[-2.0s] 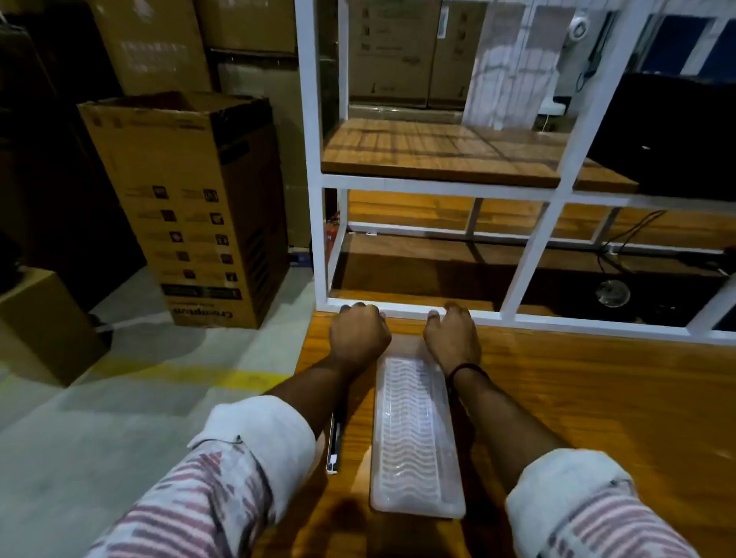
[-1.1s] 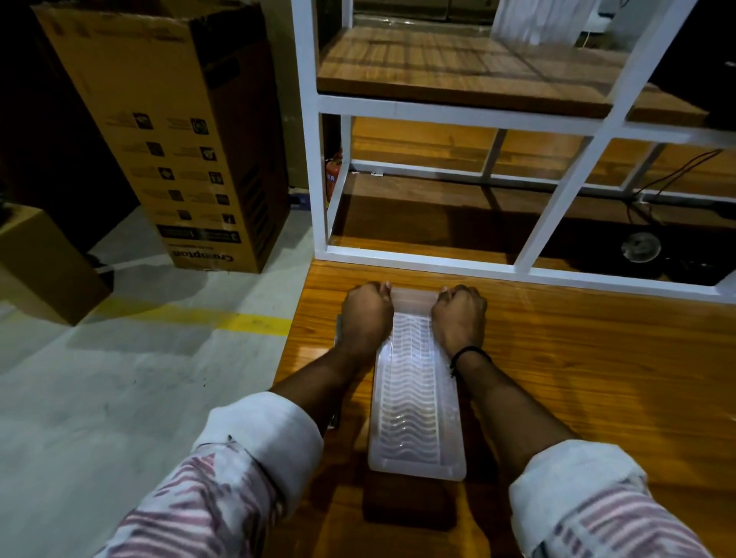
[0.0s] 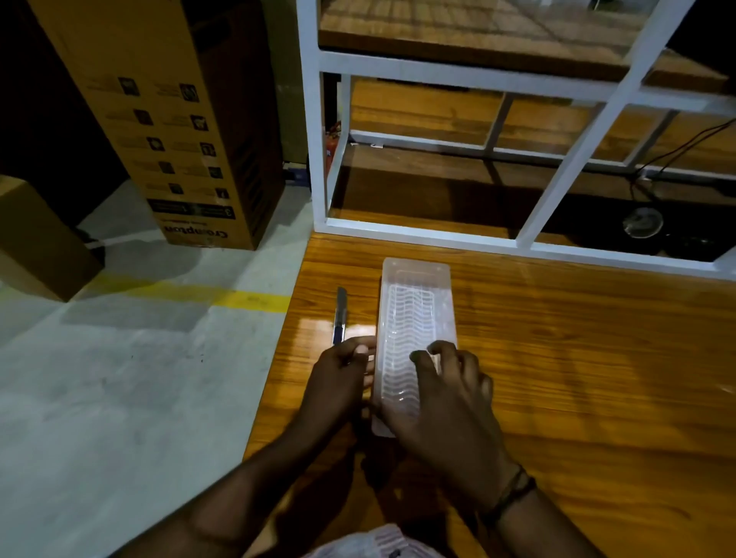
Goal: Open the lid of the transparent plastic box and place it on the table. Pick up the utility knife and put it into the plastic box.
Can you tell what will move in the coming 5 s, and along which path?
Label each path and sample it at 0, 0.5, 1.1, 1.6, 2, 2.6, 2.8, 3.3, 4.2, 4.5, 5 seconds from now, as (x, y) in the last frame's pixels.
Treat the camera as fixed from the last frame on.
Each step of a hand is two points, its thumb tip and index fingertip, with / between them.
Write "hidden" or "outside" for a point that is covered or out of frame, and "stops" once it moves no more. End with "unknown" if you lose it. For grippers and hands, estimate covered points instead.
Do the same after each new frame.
transparent plastic lid: (415, 341) (415, 335) (415, 339) (480, 346) (502, 358) stops
metal utility knife: (339, 331) (339, 331) (339, 331) (339, 331) (339, 331) (339, 331) (330, 354) (339, 350) (338, 350) (339, 351) (413, 336)
left hand: (364, 346)/(381, 344) (364, 344)/(386, 340) (379, 351)/(389, 343) (389, 354)/(386, 343) (382, 355)/(384, 346) (356, 350)/(349, 346) (346, 346)/(325, 335) (348, 346)/(325, 339) (343, 344)/(328, 351) (348, 339)/(340, 358) (423, 332)/(408, 345)
right hand: (377, 402)/(412, 363) (362, 408)/(402, 354) (377, 392)/(412, 332) (486, 359)/(499, 302) (518, 378)/(532, 326) (504, 410)/(522, 375) (505, 410)/(520, 371) (502, 412)/(515, 374) (499, 384)/(488, 348) (498, 376)/(487, 344) (439, 312)/(421, 314)

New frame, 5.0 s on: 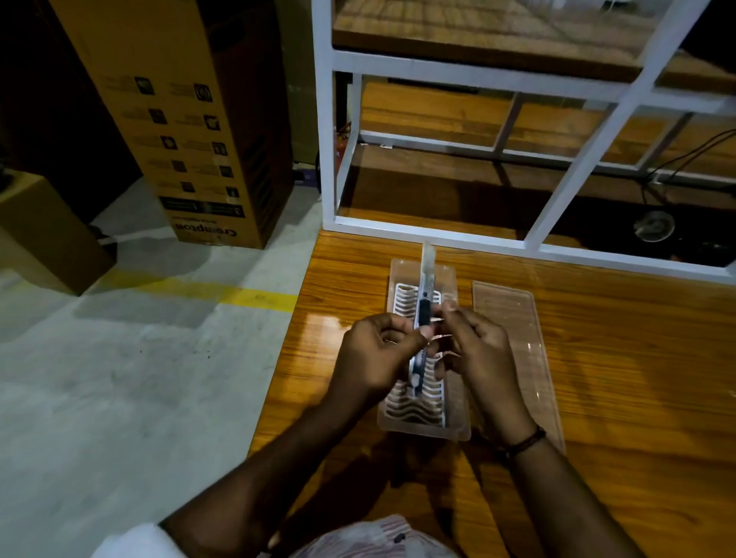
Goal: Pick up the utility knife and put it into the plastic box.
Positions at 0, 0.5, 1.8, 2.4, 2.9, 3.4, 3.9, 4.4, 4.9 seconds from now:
metal utility knife: (423, 319) (435, 323) (430, 326) (431, 322) (426, 335) (422, 335) (411, 330) stops
left hand: (430, 328)/(415, 341) (437, 407)/(429, 315) (430, 402)/(421, 319) (429, 396)/(423, 320) (426, 390)/(417, 320) (423, 386)/(411, 318) (395, 368)/(380, 320) (391, 374)/(379, 321) (391, 375)/(379, 323)
right hand: (447, 309)/(429, 311) (441, 310)/(430, 319) (432, 325)/(428, 316) (434, 318)/(429, 335) (424, 341)/(418, 311) (424, 348)/(423, 304) (407, 342)/(406, 308) (401, 351)/(407, 321) (396, 359)/(407, 334)

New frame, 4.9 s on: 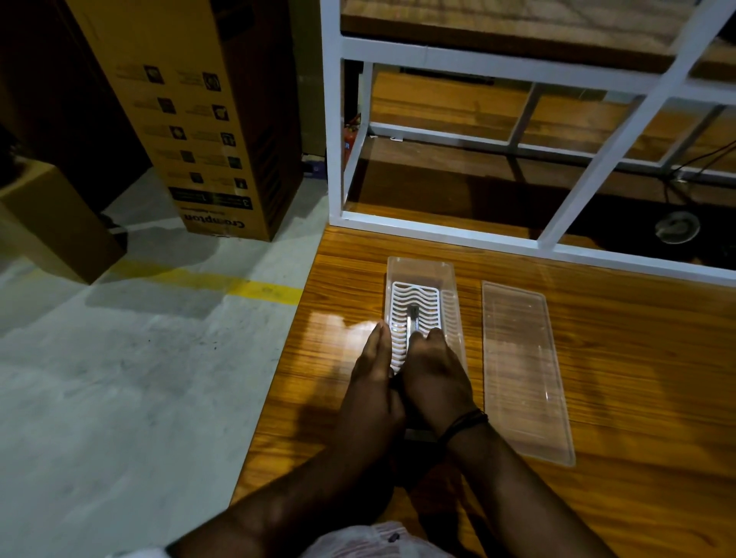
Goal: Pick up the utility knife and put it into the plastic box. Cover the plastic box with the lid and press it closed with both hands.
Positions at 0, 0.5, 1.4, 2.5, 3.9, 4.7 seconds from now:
transparent plastic lid: (524, 368) (520, 356) (483, 343) (429, 338) (423, 344) (423, 343)
metal utility knife: (413, 330) (408, 350) stops
left hand: (394, 379)/(383, 324) (417, 377)/(390, 320) (418, 380)/(392, 317) (387, 368)/(386, 323) (387, 404)/(374, 415) (392, 323)/(380, 331)
right hand: (400, 361)/(413, 335) (491, 363)/(528, 342) (486, 340)/(477, 307) (399, 360)/(431, 318) (448, 404)/(462, 446) (455, 331)/(455, 325)

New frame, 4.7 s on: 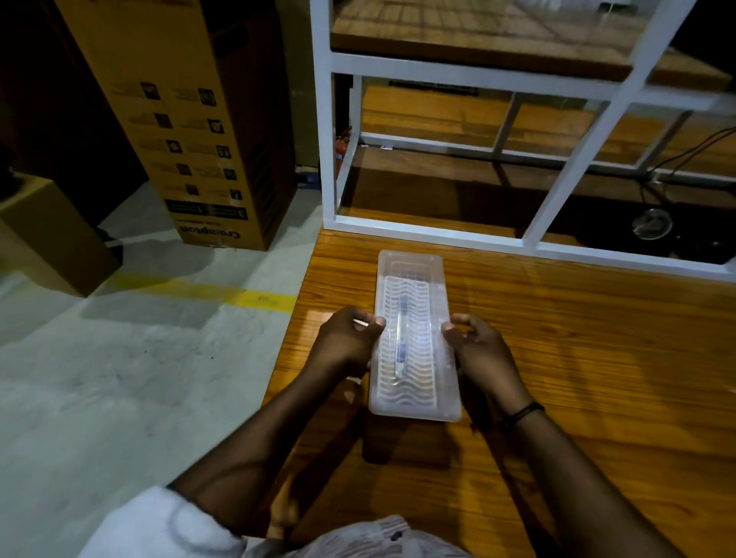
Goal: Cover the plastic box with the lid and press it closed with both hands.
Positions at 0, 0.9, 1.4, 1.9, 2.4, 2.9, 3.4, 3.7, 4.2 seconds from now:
left hand: (384, 316)/(374, 324) (397, 278)/(392, 255) (398, 270)/(390, 245) (397, 272)/(388, 246) (396, 274)/(387, 248) (396, 274)/(387, 249) (397, 271)/(389, 247) (399, 271)/(390, 246) (404, 274)/(391, 245)
right hand: (444, 321)/(444, 316) (417, 287)/(427, 266) (412, 281)/(427, 256) (413, 281)/(426, 254) (414, 280)/(427, 253) (410, 280)/(426, 257) (410, 281)/(425, 258) (409, 280)/(426, 257) (412, 277)/(427, 251)

